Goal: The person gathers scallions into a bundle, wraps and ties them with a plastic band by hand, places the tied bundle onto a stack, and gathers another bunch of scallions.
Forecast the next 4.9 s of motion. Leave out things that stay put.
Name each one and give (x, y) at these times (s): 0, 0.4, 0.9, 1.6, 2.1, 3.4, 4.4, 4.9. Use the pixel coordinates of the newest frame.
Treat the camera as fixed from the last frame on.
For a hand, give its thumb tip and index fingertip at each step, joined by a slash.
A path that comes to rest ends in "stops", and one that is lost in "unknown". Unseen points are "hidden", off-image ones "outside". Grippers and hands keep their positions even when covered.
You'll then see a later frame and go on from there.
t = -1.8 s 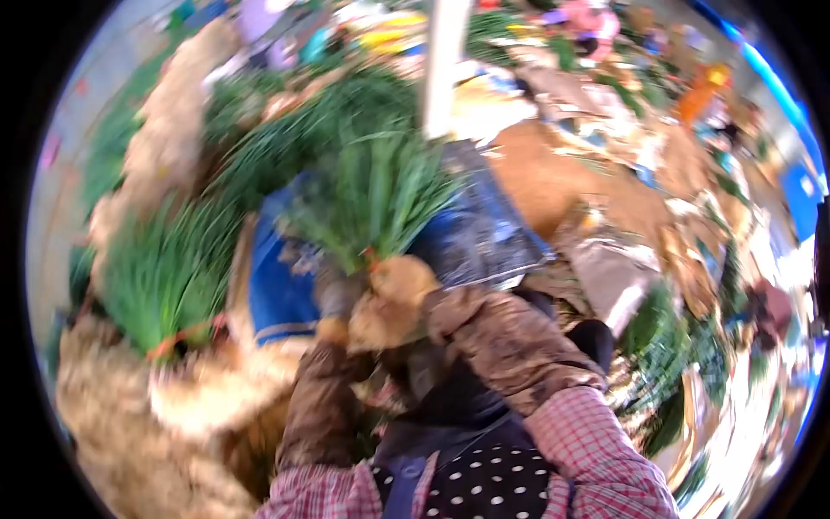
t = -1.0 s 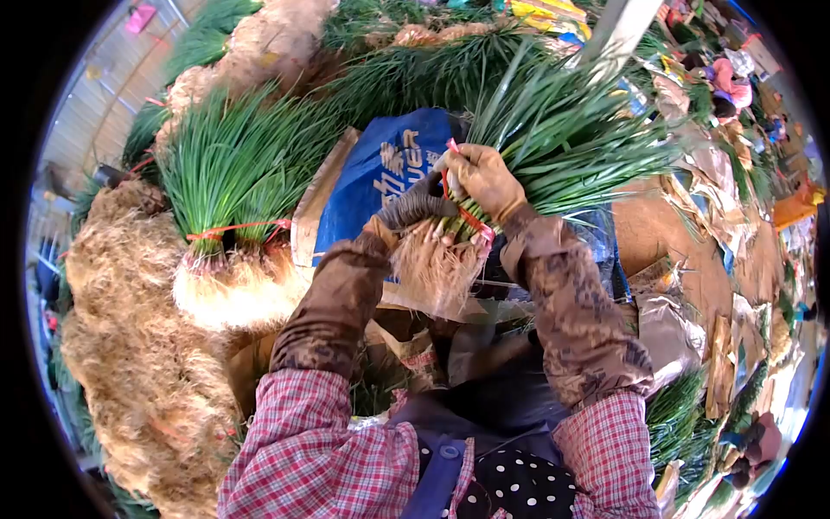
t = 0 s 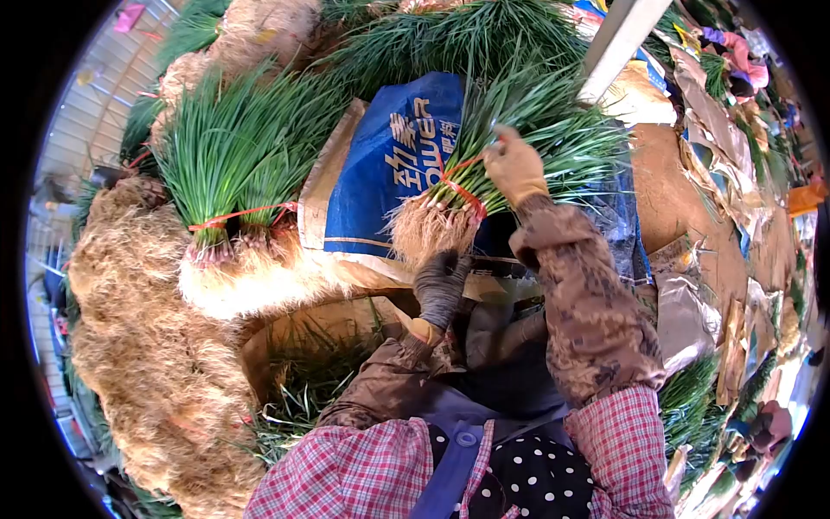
tied scallion bundle: (490, 175) (482, 174) (483, 180) (484, 179) (485, 170) (507, 156) (506, 168) (489, 172)
red plastic band: (456, 184) (443, 179) (443, 179) (443, 179) (443, 178) (495, 159) (484, 228) (489, 233)
left hand: (467, 260)/(455, 258) (427, 237)/(423, 222) (412, 227)/(428, 214) (456, 233)/(447, 225) (426, 145)/(427, 146) (481, 213)/(445, 176) (470, 208)/(453, 179) (472, 203)/(486, 202)
right hand: (491, 148)/(496, 137) (456, 228)/(464, 239) (451, 249)/(455, 243) (467, 250)/(474, 249) (488, 197)/(481, 195) (493, 162)/(473, 167) (512, 213)/(492, 217) (527, 214)/(503, 217)

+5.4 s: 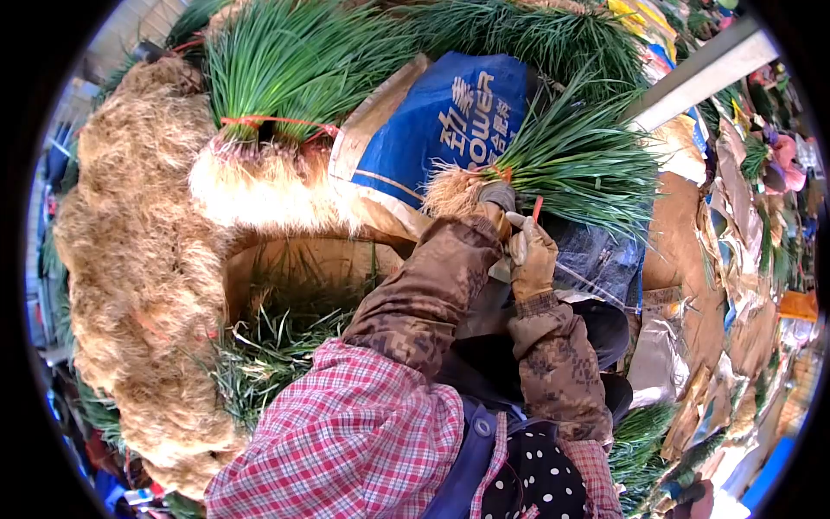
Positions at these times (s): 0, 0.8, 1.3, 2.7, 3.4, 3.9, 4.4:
tied scallion bundle: (529, 165) (539, 168) (537, 161) (553, 161) (510, 147) (508, 154) (503, 167)
red plastic band: (519, 214) (525, 207) (515, 177) (516, 153) (479, 180) (466, 176) (470, 186)
left hand: (509, 178)/(516, 184) (514, 188)/(524, 196) (518, 175)/(521, 181) (514, 176)/(513, 152) (475, 192)/(456, 144) (469, 176)/(461, 163) (463, 180)/(459, 167)
right hand: (531, 219)/(512, 217) (537, 220)/(533, 218) (541, 179)/(524, 188) (505, 82)/(488, 98) (489, 127)/(474, 138) (475, 165)/(464, 185) (465, 189)/(459, 201)

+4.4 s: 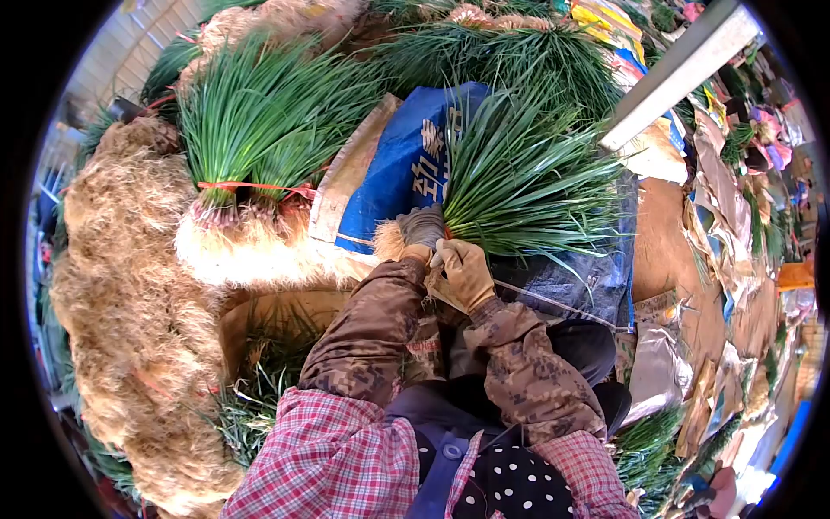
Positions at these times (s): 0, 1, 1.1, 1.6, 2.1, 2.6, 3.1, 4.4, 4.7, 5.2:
tied scallion bundle: (480, 208) (484, 205) (483, 207) (482, 189) (487, 233) (219, 90) (207, 136) hidden hidden hidden
red plastic band: (447, 235) (477, 266) (477, 266) (473, 239) (432, 221) (140, 168) (199, 141) hidden hidden hidden
left hand: (441, 226)/(436, 212) (459, 245)/(437, 214) (460, 246)/(437, 216) (447, 245)/(432, 225) (458, 278)/(462, 261) (192, 168)/(198, 150) (189, 183)/(170, 159) (627, 378)/(643, 364) (645, 401)/(660, 387) (636, 428)/(653, 419)
right hand: (440, 245)/(435, 257) (610, 149)/(615, 153) (570, 176)/(583, 174) (624, 187)/(622, 166) (514, 317)/(523, 290) (525, 314)/(528, 295) (515, 327)/(518, 310) outside outside outside

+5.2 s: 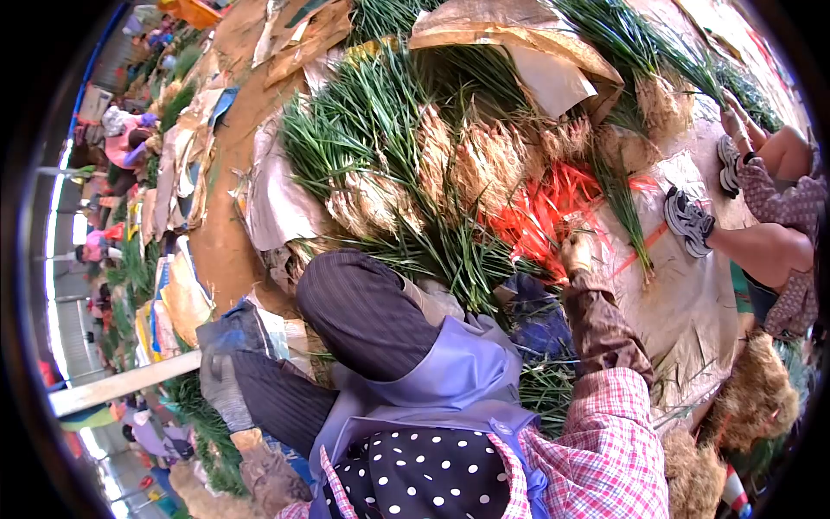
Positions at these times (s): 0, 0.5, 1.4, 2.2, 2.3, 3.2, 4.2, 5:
red plastic band: hidden (557, 230) (454, 354) (221, 429) (226, 430) (238, 401) stops
clump of loose scallion leaves: (460, 259) (460, 259) (460, 259) (460, 259) (460, 259) (460, 259) (377, 273) (494, 294)
left hand: (226, 359)/(212, 348) (231, 354)/(216, 341) (319, 367)/(318, 326) (229, 448)/(232, 436) (236, 455)/(240, 446) (272, 443)/(289, 432) (228, 304)/(234, 293) (366, 359)/(377, 326)
right hand: (565, 240)/(567, 242) (558, 221)/(561, 220) (489, 306)/(484, 297) (212, 392)/(208, 388) (205, 380)/(206, 377) (209, 253)/(211, 239) (356, 313)/(347, 307) (478, 307)/(491, 304)

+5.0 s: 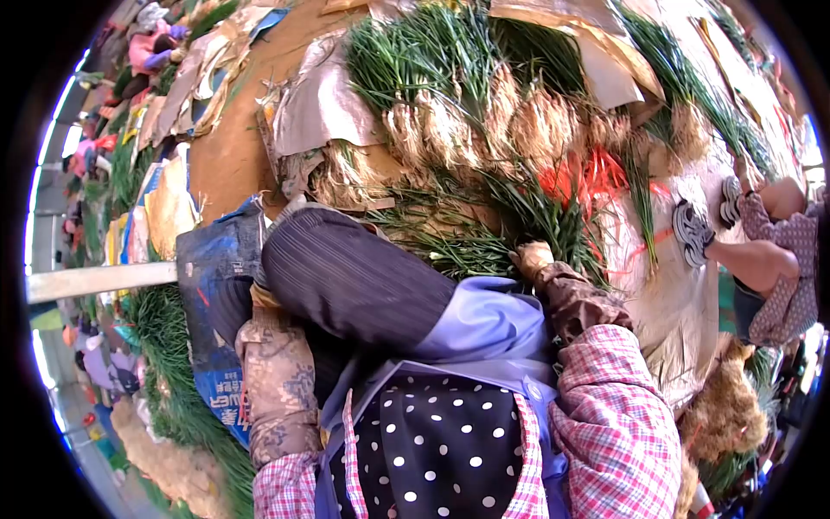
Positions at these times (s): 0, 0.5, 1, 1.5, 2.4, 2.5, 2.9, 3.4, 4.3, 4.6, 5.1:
clump of loose scallion leaves: (551, 227) (601, 369) (645, 350) (645, 350) (645, 350) (645, 350) (645, 350) hidden hidden hidden hidden
bunch of loose scallions: (499, 84) (499, 84) (499, 84) (499, 84) (499, 84) (499, 84) (499, 84) (505, 80) (400, 60) (387, 67) (402, 62)
left hand: (491, 214)/(487, 197) (358, 179)/(357, 178) (372, 170)/(369, 170) (375, 175)/(372, 177) (402, 155)/(408, 161) (404, 151)/(412, 159) (414, 140)/(429, 149) (411, 153)/(419, 159) (406, 119)/(392, 116) (416, 79)/(375, 75) (427, 79)/(396, 54)
right hand: (510, 254)/(520, 255) (536, 393)/(540, 393) (569, 383)/(577, 378) (565, 310)/(572, 307) (564, 278)/(567, 275) (561, 323)/(564, 319) (565, 270)/(571, 272) (508, 90)/(514, 89) (430, 90)/(435, 73) (452, 87)/(463, 63) (524, 93)/(549, 92)

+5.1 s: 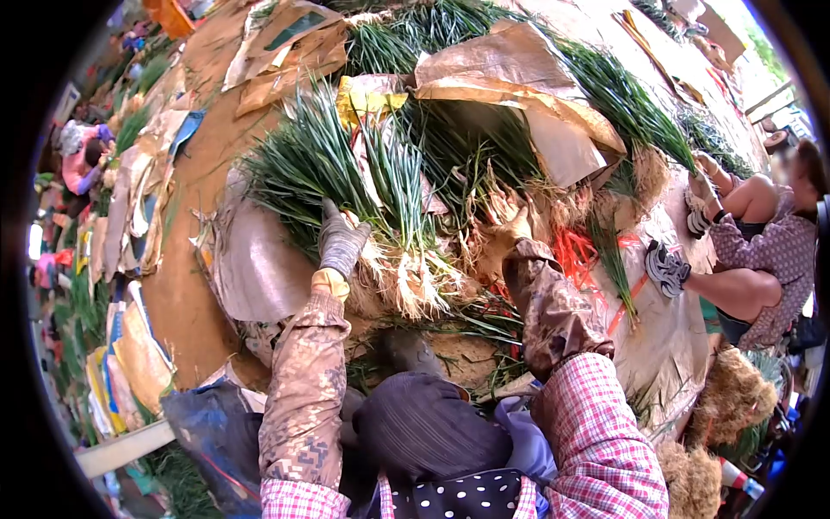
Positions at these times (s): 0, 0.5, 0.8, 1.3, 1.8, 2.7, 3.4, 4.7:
bunch of loose scallions: (331, 201) (329, 195) (327, 208) (346, 208) (343, 214) stops
handful of loose scallions: (497, 201) (422, 201) (386, 237) hidden hidden hidden hidden hidden
small handful of scallions: hidden hidden hidden hidden (505, 170) (512, 190) (501, 194) (512, 187)
left hand: (365, 227)/(322, 198) (357, 221)/(328, 193) (294, 221)/(303, 216) (380, 223)/(314, 203) stops
right hand: (477, 210)/(503, 192) (416, 221)/(427, 207) (387, 299)/(394, 261) (489, 169)/(484, 164) (501, 166)/(502, 162) (513, 178)/(513, 169) (488, 208)/(495, 205) (516, 188)/(512, 182)

